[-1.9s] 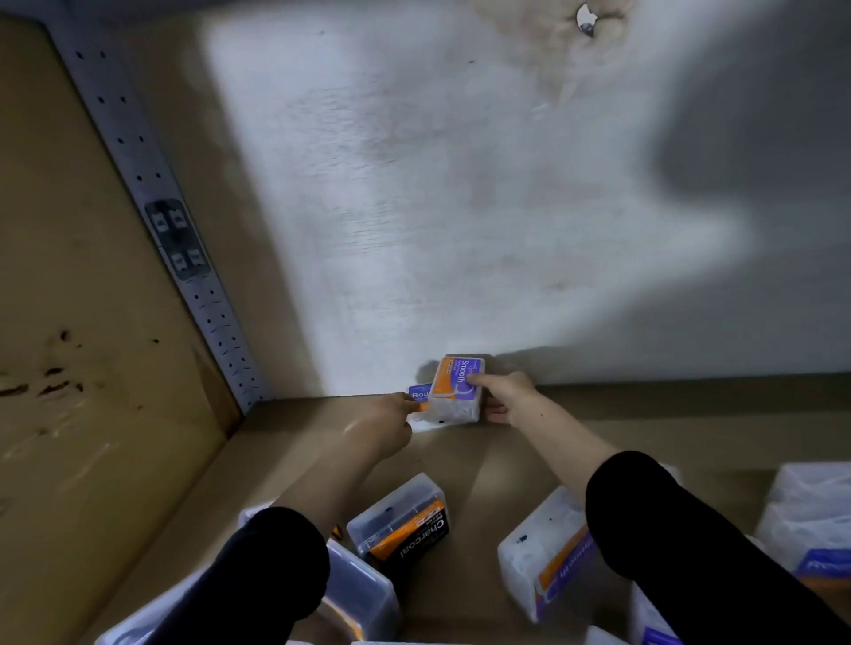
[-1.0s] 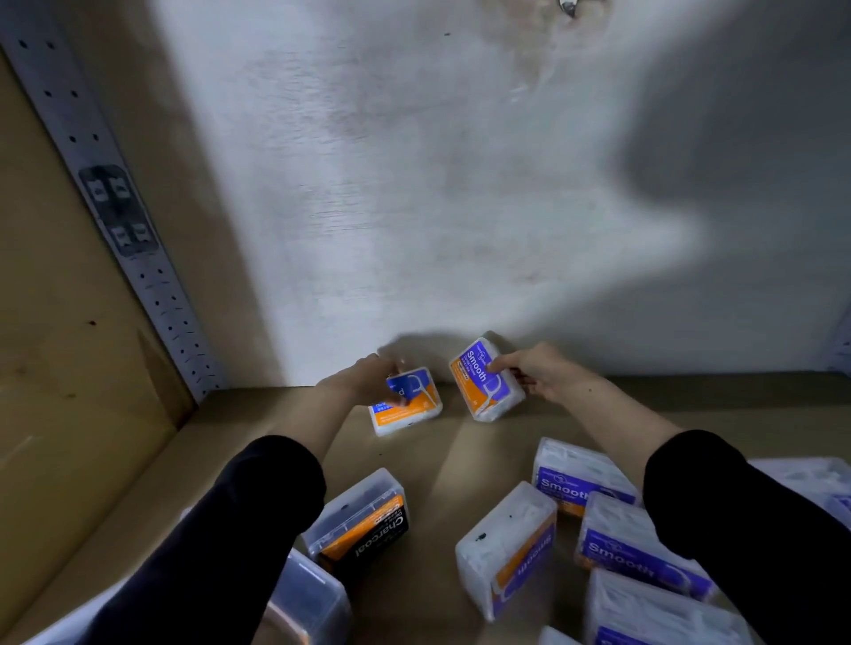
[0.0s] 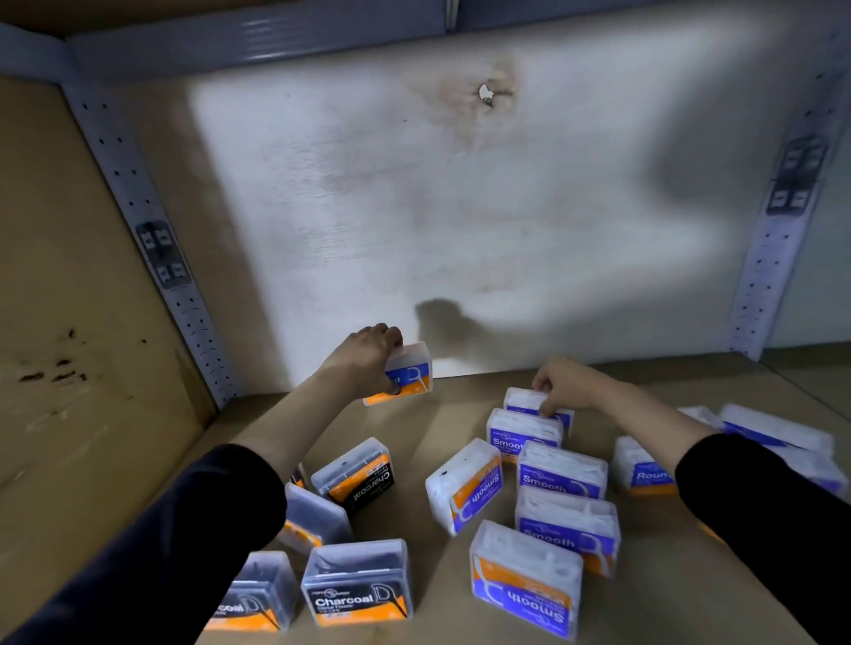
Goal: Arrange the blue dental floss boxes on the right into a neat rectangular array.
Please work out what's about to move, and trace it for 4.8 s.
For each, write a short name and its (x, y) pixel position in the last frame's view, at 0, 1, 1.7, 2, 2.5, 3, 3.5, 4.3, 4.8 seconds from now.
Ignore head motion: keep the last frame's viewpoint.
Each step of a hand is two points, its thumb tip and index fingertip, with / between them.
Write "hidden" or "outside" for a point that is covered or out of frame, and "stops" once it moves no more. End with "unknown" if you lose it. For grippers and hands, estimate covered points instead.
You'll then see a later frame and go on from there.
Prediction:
blue Round floss box: (403, 374) (648, 454) (692, 502) (694, 499) (695, 506) (681, 507) stops
blue Round floss box: (777, 431) (777, 431) (777, 431) (777, 431) (777, 431) (777, 431) (777, 431) (777, 431) (759, 428)
left hand: (399, 383)/(396, 341) (635, 467)/(624, 399) (672, 503)/(650, 445) (674, 502)/(654, 452) (679, 502)/(659, 447) (673, 507)/(663, 464) (702, 579)/(683, 530) (690, 414)/(688, 397) (693, 420)/(666, 396)
right hand: (538, 412)/(534, 390) outside/(667, 552) outside/(661, 541) unknown

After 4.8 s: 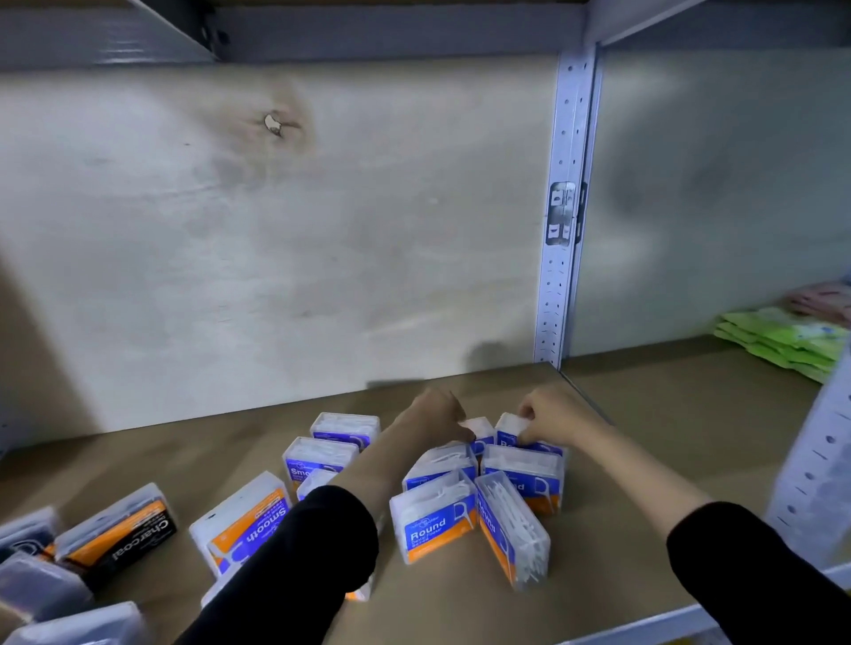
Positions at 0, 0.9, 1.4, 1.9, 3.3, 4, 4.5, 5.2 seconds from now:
blue Round floss box: (441, 465) (441, 465) (441, 465) (441, 465) (458, 456) (460, 455) (462, 453) (451, 447)
blue Round floss box: (527, 476) (527, 476) (527, 476) (527, 476) (524, 456) (516, 448) (515, 448) (521, 436)
blue Round floss box: (475, 435) (454, 429) (453, 429) (453, 428) (447, 424) stops
blue Round floss box: (524, 434) (517, 425) (506, 427) (506, 427) (509, 415) stops
left hand: (471, 431)/(459, 410) (438, 425)/(442, 404) (435, 428)/(441, 408) (438, 428)/(443, 407) (442, 456)/(450, 436) (447, 448)/(457, 430) (450, 452)/(458, 430) (443, 508)/(452, 468)
right hand: (513, 437)/(518, 422) (530, 419)/(519, 392) (516, 421)/(505, 397) (518, 421)/(505, 396) (540, 449)/(520, 416) (535, 440)/(514, 413) (525, 446)/(512, 415) (498, 511)/(499, 485)

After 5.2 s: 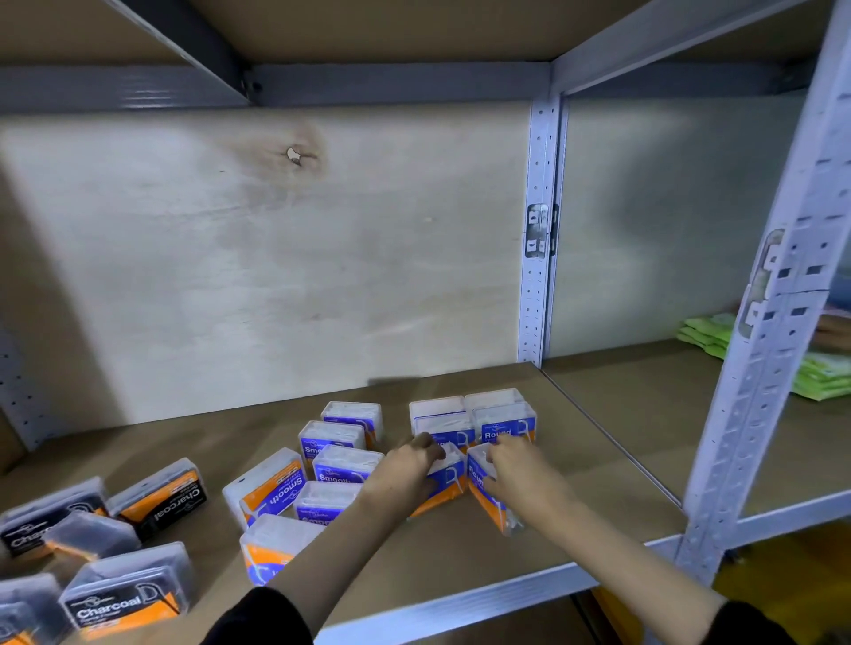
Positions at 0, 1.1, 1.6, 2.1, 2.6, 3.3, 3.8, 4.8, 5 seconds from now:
blue Round floss box: (443, 479) (465, 459) (466, 456) (457, 458) stops
blue Round floss box: (491, 488) (512, 449) (511, 447) (518, 448) stops
left hand: (437, 473)/(445, 442) (455, 451)/(470, 427) (456, 448)/(468, 423) (422, 426)/(415, 409) (399, 433)/(403, 420) (403, 431)/(413, 415) stops
right hand: (483, 471)/(484, 454) (523, 444)/(502, 419) (519, 446)/(500, 415) (556, 407)/(543, 405) (539, 402)/(526, 396) stops

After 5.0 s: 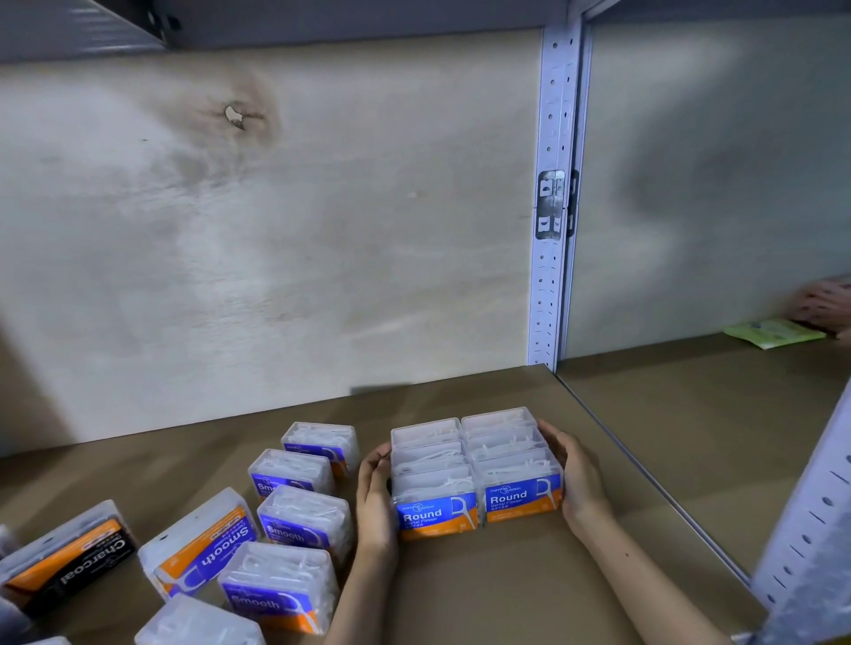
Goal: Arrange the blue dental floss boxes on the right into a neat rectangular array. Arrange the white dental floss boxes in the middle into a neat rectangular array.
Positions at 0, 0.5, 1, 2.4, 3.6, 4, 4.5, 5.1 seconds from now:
blue Round floss box: (436, 507) (437, 506) (437, 506) (416, 514) stops
blue Round floss box: (429, 461) (430, 460) (430, 460) (412, 467) stops
white Smooth floss box: (198, 544) (198, 544) (198, 544) (198, 544) (198, 544) (198, 544) (203, 528) (207, 518)
left hand: (383, 458)/(397, 444) (385, 453)/(396, 439) (384, 457)/(392, 436) (373, 562)/(390, 532) (166, 593)/(187, 574) (185, 499)/(196, 478) (205, 519)/(224, 473) (223, 499)/(252, 455)
right hand: (551, 429)/(530, 423) (544, 423)/(522, 422) (543, 424)/(523, 429) (609, 520)/(576, 496) (324, 507)/(320, 548) (298, 442)/(309, 462) (281, 471)/(287, 449) (290, 464)/(286, 446)

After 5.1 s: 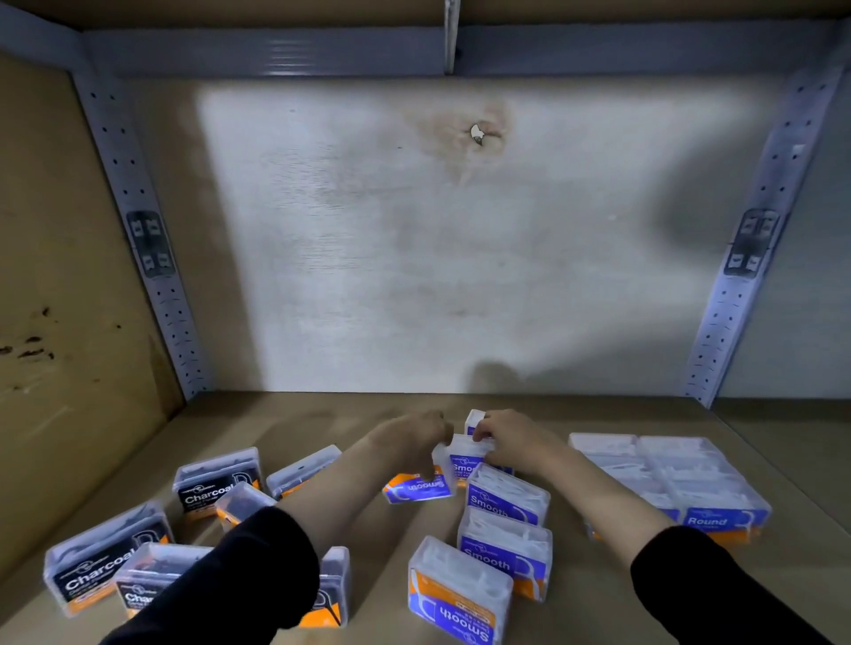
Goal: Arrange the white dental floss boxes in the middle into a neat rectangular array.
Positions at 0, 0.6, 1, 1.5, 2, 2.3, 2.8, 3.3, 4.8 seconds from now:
white Smooth floss box: (475, 422) (475, 422) (475, 422) (475, 422) (475, 422) (475, 422) (475, 422) (498, 436) (485, 470)
white Smooth floss box: (472, 456) (468, 454) (469, 455) (469, 459) (456, 457) (456, 457) (458, 457) (459, 442) (459, 442)
white Smooth floss box: (507, 496) (507, 496) (507, 496) (507, 496) (507, 496) (507, 496) (507, 496) (509, 498) (391, 495)
white Smooth floss box: (422, 479) (423, 470) (412, 499) (413, 471) (409, 459) (409, 457) (409, 457) (397, 447) (397, 447)
left hand: (431, 466)/(447, 432) (403, 479)/(392, 446) (396, 498)/(387, 440) (398, 467)/(407, 444) (403, 457)/(407, 429) (406, 456)/(408, 427) (405, 453)/(409, 425) (484, 484)/(499, 458) (384, 484)/(396, 445)
right hand: (482, 447)/(471, 430) (476, 454)/(471, 430) (477, 456)/(473, 432) (480, 458)/(477, 433) (467, 448)/(464, 421) (466, 451)/(464, 425) (469, 447)/(467, 425) (503, 430)/(502, 418) (498, 479)/(491, 450)

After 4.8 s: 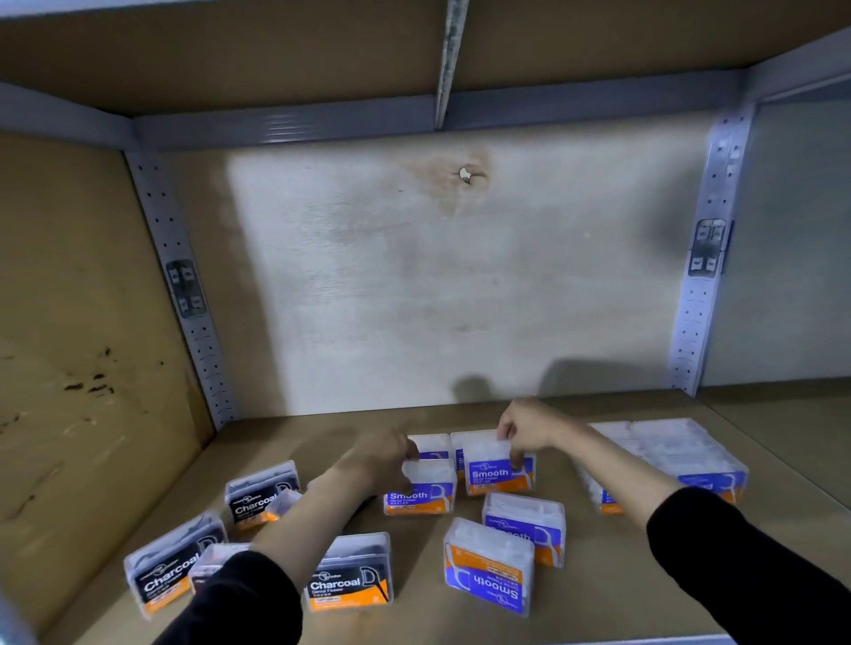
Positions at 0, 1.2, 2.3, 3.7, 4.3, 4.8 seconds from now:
white Smooth floss box: (499, 467) (482, 474) stops
white Smooth floss box: (488, 565) (488, 565) (488, 565) (497, 548) (478, 554) (468, 569)
left hand: (413, 479)/(419, 446) (419, 474)/(426, 448) (436, 473)/(446, 450) (487, 554)/(482, 514) (465, 575)/(443, 545) (445, 606)/(428, 548)
right hand: (512, 465)/(503, 443) (485, 471)/(478, 441) (494, 467)/(491, 451) (531, 508)/(512, 479) (527, 511)/(513, 480) (529, 516)/(513, 485)

